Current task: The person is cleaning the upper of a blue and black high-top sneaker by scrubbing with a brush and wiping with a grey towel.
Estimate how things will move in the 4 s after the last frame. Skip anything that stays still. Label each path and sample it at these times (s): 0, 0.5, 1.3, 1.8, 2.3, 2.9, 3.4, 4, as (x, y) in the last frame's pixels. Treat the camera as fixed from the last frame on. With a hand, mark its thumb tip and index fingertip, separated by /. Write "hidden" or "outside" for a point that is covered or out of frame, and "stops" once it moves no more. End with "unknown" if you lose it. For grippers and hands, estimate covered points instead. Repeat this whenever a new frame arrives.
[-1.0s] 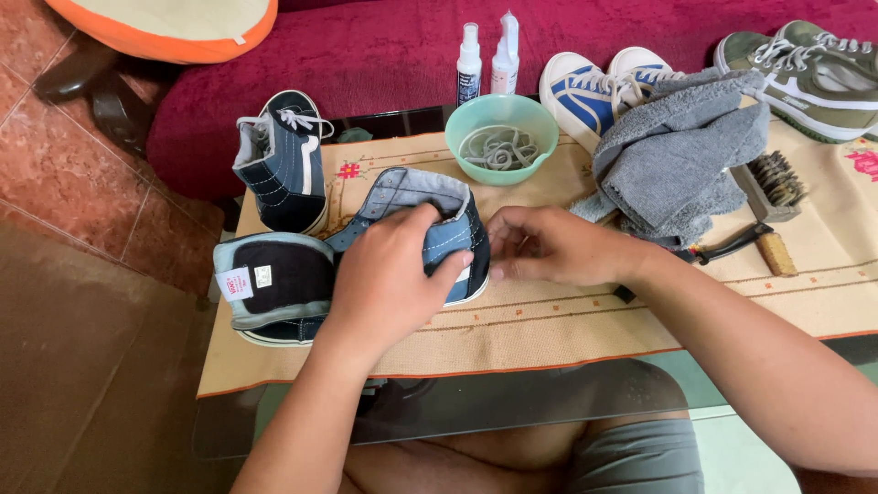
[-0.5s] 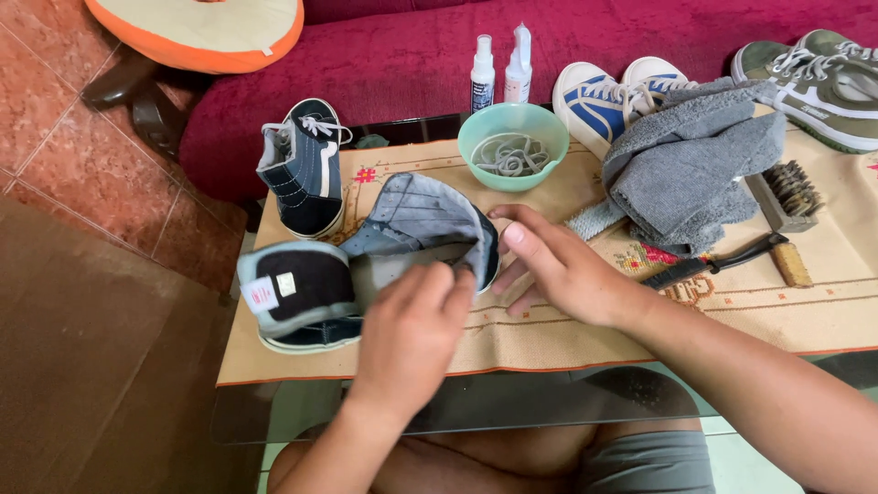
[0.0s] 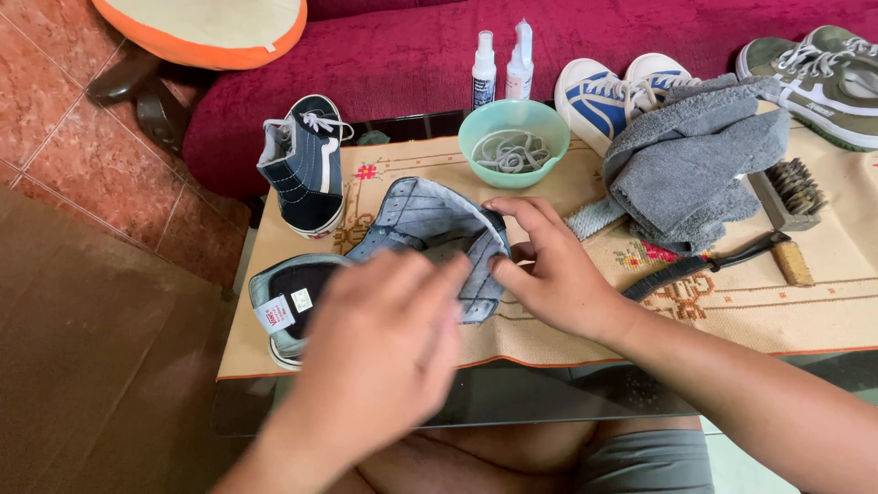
unlaced blue and black high-top sneaker: (384, 268) (385, 279) (475, 302) (477, 309) (479, 309) (474, 314) (476, 313) (469, 312)
left hand: (450, 307)/(466, 262) (402, 216)/(382, 208) (441, 211)/(444, 229) (459, 239)/(472, 170) (448, 192)/(466, 188) (433, 197)/(454, 201) (424, 190)/(441, 210) (431, 195)/(443, 191)
right hand: (496, 261)/(484, 207) (497, 262)/(484, 207) (556, 176)/(535, 157) (541, 235)/(523, 172) (545, 210)/(527, 176) (529, 209)/(503, 182) (539, 203)/(515, 181) (532, 209)/(512, 198)

